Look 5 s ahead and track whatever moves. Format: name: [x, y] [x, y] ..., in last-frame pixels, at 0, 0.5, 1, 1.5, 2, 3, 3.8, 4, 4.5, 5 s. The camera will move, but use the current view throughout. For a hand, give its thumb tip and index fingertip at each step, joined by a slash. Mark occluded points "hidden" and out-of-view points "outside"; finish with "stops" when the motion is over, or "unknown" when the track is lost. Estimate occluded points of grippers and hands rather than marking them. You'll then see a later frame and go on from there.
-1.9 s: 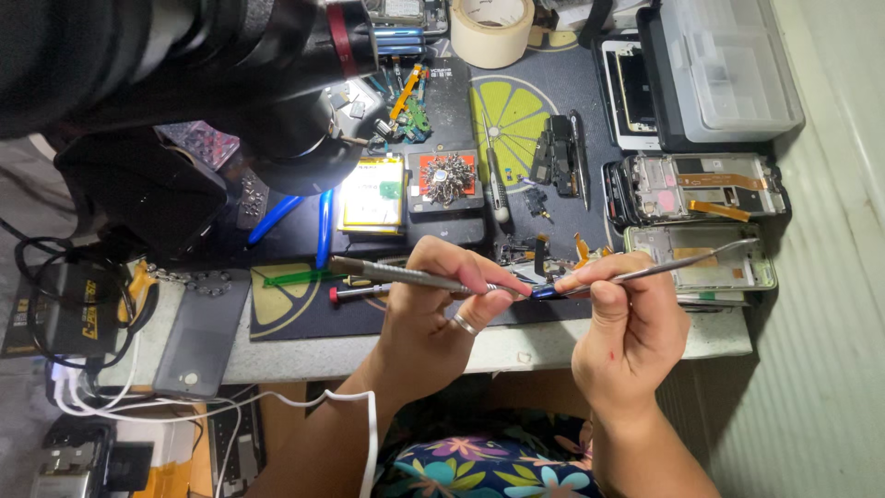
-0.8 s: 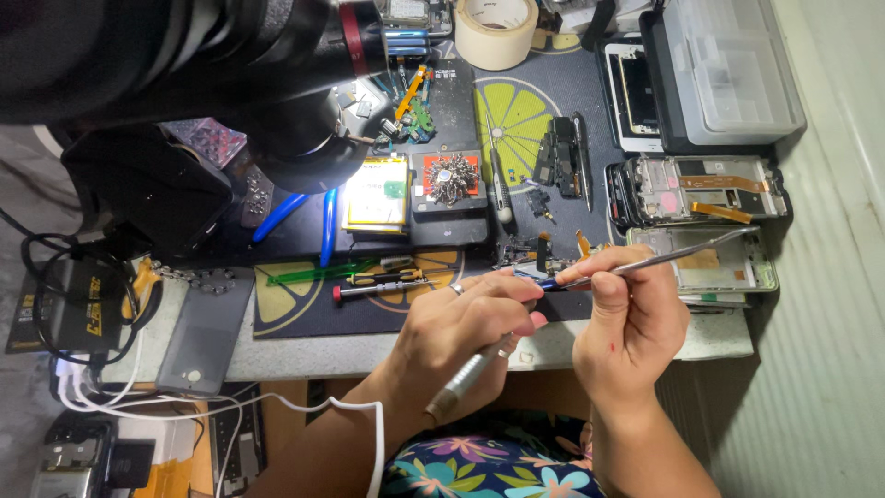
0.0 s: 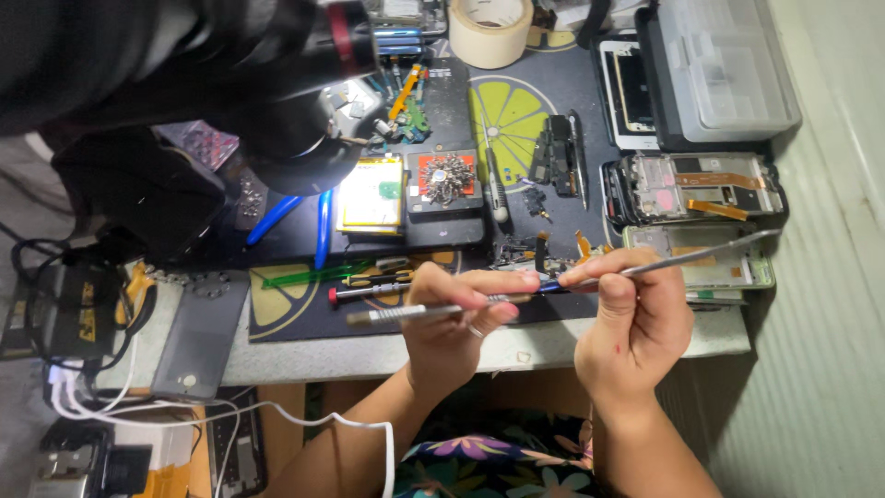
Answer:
silver craft knife with ribbed grip and brass ends: [442, 308] [440, 283] [437, 338] [455, 375] [448, 359] [497, 287] [506, 318] [505, 314] [491, 290] [498, 283]
long thin metal pry tool: [672, 261] [677, 256] [680, 250] [678, 253] [669, 301] [764, 202] [762, 195] [756, 198] [749, 207] [758, 212]
blue phone frame with flex cables: [545, 278] [545, 277] [545, 276] [543, 277] [537, 277] [618, 251] [618, 251] [616, 255] [599, 256] [603, 257]
left hand: [508, 309]/[476, 294] [485, 296]/[460, 280] [514, 318]/[480, 309] [528, 324]/[502, 328] [513, 318]/[498, 319] [583, 276]/[551, 264] [585, 294]/[557, 287] [586, 294]/[558, 287] [564, 285]/[526, 275] [566, 284]/[530, 272]
right hand: [616, 271]/[600, 274] [622, 269]/[607, 269] [622, 264]/[606, 265] [617, 267]/[603, 268] [610, 291]/[598, 287] [726, 215]/[694, 225] [716, 215]/[688, 224] [712, 218]/[685, 227] [705, 226]/[678, 234] [715, 224]/[691, 233]

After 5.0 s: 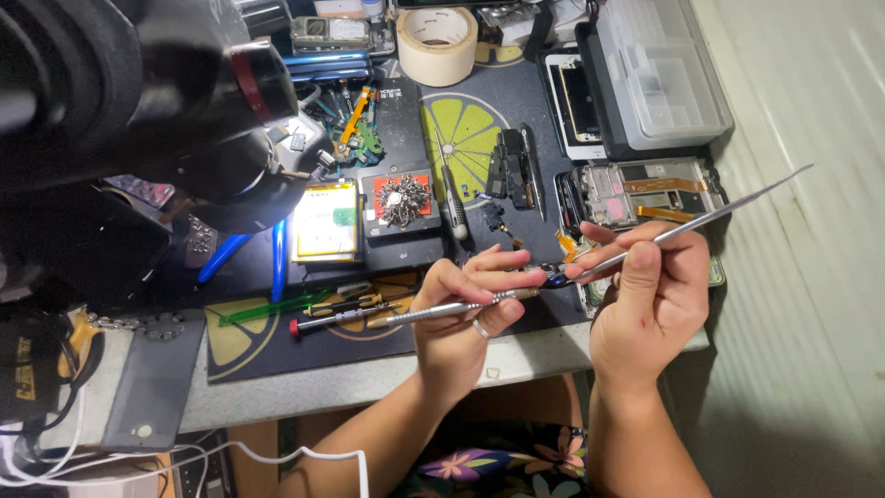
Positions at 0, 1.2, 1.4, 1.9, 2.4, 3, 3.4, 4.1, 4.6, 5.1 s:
silver craft knife with ribbed grip and brass ends: [454, 308] [470, 289] [470, 289] [467, 288] [466, 287] [476, 298] [469, 295] [366, 291] [474, 381] [463, 375]
long thin metal pry tool: [686, 227] [692, 234] [698, 232] [702, 242] [699, 258] [679, 228] [677, 226] [652, 218] [613, 227] [589, 216]
blue phone frame with flex cables: [552, 277] [544, 269] [544, 269] [539, 273] [535, 275] [537, 280] [529, 271] [500, 274] [500, 289] [495, 288]
left hand: [519, 304]/[484, 295] [490, 285]/[489, 278] [486, 285]/[485, 277] [482, 283]/[482, 279] [478, 280]/[480, 279] [487, 290]/[490, 287] [478, 287]/[479, 283] [397, 271]/[396, 269] [486, 317]/[514, 302] [474, 315]/[484, 297]
right hand: [648, 240]/[630, 248] [672, 240]/[645, 243] [679, 243]/[647, 244] [668, 256]/[648, 250] [647, 275]/[638, 262] [641, 244]/[623, 253] [632, 242]/[618, 247] [601, 237]/[592, 241] [564, 253]/[559, 250] [549, 241]/[541, 243]

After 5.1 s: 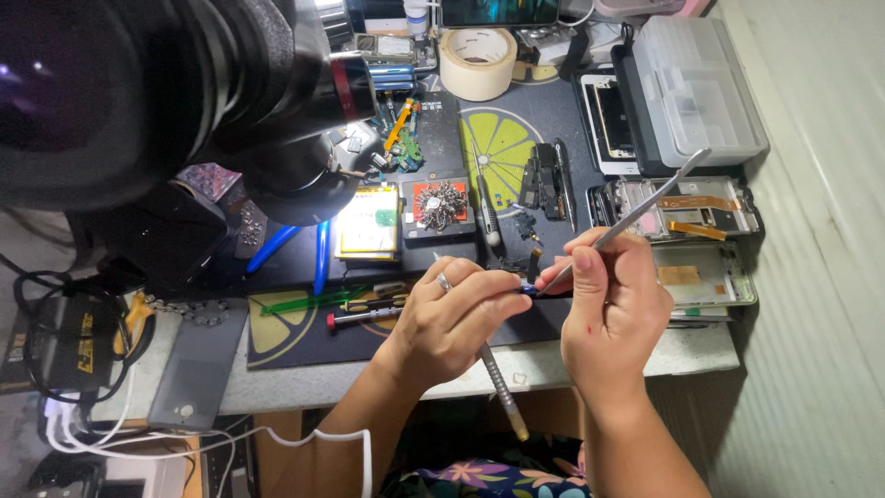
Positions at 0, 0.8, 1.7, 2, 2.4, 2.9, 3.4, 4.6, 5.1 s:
silver craft knife with ribbed grip and brass ends: [494, 371] [486, 361] [402, 313] [475, 303] [470, 295] [457, 359] [484, 373] [491, 381] [483, 371]
long thin metal pry tool: [625, 221] [661, 231] [714, 221] [715, 227] [730, 259] [725, 263] stops
blue phone frame with flex cables: [528, 288] [536, 291] [551, 284] [556, 285] [562, 294] [555, 294] stops
left hand: [506, 313]/[518, 296] [509, 308]/[510, 293] [440, 269]/[429, 268] [505, 282]/[484, 285] [514, 279]/[505, 285] [534, 353]/[521, 339] [556, 346]/[538, 336] [556, 350]/[548, 340] [556, 347]/[541, 336]
right hand: [584, 245]/[576, 247] [614, 257]/[607, 257] [681, 239]/[661, 251] [683, 247]/[660, 257] [701, 278]/[682, 280] [688, 285]/[673, 284] stops

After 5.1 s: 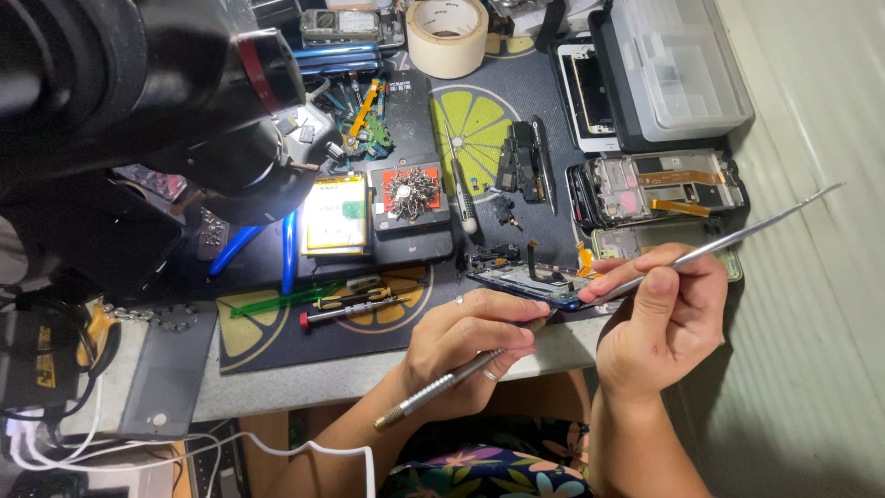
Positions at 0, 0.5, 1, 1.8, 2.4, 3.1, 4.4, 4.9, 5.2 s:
silver craft knife with ribbed grip and brass ends: [459, 373] [447, 328] [440, 314] [464, 330] [465, 334] [465, 337] [479, 322] [487, 324] [489, 309]
long thin metal pry tool: [707, 249] [714, 268] [707, 367] [726, 321] [684, 408] [706, 336] [755, 240] [762, 241] [749, 254]
blue phone frame with flex cables: [532, 284] [541, 284] [547, 286] [564, 291] [564, 293] [566, 288] [587, 265] [593, 269] [595, 276]
left hand: [535, 344]/[518, 336] [524, 321]/[508, 311] [519, 312]/[499, 303] [540, 327]/[526, 317] [541, 329]/[527, 320] [545, 329]/[529, 319] [550, 301]/[539, 290] [557, 304]/[546, 297] [562, 306]/[551, 294]
right hand: [667, 270]/[653, 271] [672, 288]/[656, 273] [664, 349]/[664, 322] [689, 327]/[682, 299] [647, 400]/[659, 361] [682, 337]/[671, 316] [737, 251]/[703, 256] [741, 253]/[707, 259] [721, 264]/[695, 269]

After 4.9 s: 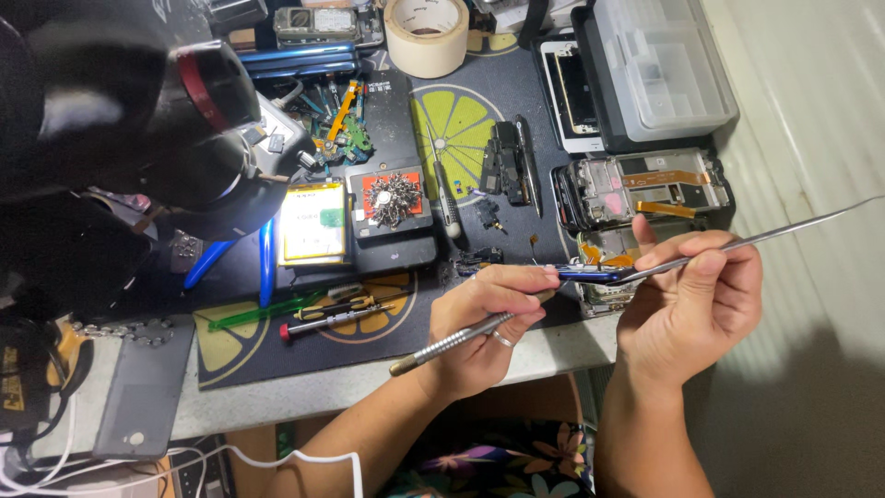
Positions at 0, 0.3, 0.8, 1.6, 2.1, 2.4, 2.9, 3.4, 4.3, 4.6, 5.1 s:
silver craft knife with ribbed grip and brass ends: [470, 332] [471, 318] [456, 321] [451, 320] [451, 260] [416, 314] [445, 379] [483, 408] [467, 413] [471, 405] [435, 313]
long thin metal pry tool: [741, 242] [729, 256] [735, 256] [723, 263] [709, 257] [701, 253] [682, 249] [683, 254] [680, 257] [686, 257] [707, 287]
blue phone frame with flex cables: [575, 274] [578, 281] [567, 277] [561, 282] [558, 285] [539, 278] [523, 273] [520, 272] [522, 274] [524, 274] [542, 285]
left hand: [541, 311]/[529, 304] [545, 313]/[533, 301] [524, 310]/[511, 300] [528, 307]/[516, 300] [518, 288]/[509, 275] [500, 299]/[490, 291] [518, 318]/[503, 320] [525, 331]/[517, 338] [513, 333]/[519, 331] [514, 336]/[520, 328] [507, 307]/[496, 298]
right hand: [721, 255]/[689, 261] [702, 267]/[676, 271] [708, 266]/[680, 270] [694, 275]/[670, 274] [683, 273]/[661, 272] [659, 268]/[645, 260] [634, 261]/[625, 258] [631, 261]/[620, 262] [626, 265]/[619, 266] [630, 269]/[621, 267] [663, 293]/[644, 281]

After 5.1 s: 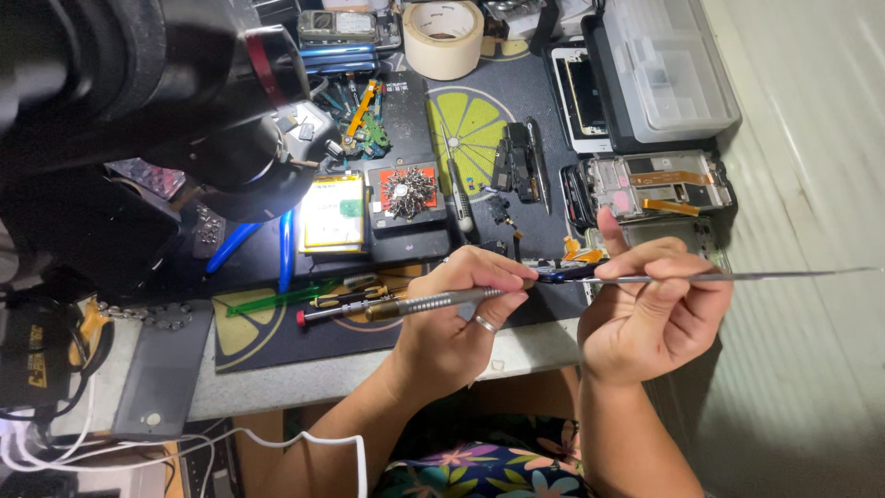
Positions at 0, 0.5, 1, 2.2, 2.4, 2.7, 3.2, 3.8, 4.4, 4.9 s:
silver craft knife with ribbed grip and brass ends: [451, 299] [452, 297] [456, 311] [500, 363] [491, 348] [478, 349] [453, 313] [463, 321] [460, 322] [453, 309]
long thin metal pry tool: [716, 277] [716, 315] [677, 309] [736, 293] [737, 291] [735, 288] [737, 280] [742, 271] stops
blue phone frame with flex cables: [556, 274] [555, 276] [548, 274] [574, 269] [573, 270] [573, 270] [567, 266] stops
left hand: [521, 295]/[511, 285] [520, 295]/[510, 285] [530, 300]/[516, 292] [550, 316]/[551, 306] [549, 308]/[543, 303] [547, 303]/[538, 304] [525, 296]/[508, 285] [531, 297]/[520, 287] [532, 297]/[519, 287] [526, 292]/[517, 284]
right hand: [674, 281]/[654, 272] [663, 312]/[651, 287] [609, 293]/[602, 284] [689, 285]/[678, 282] [692, 283]/[679, 281] [692, 285]/[679, 280] [696, 281]/[678, 274] [707, 274]/[689, 266] [702, 270]/[686, 267] [696, 274]/[678, 267]

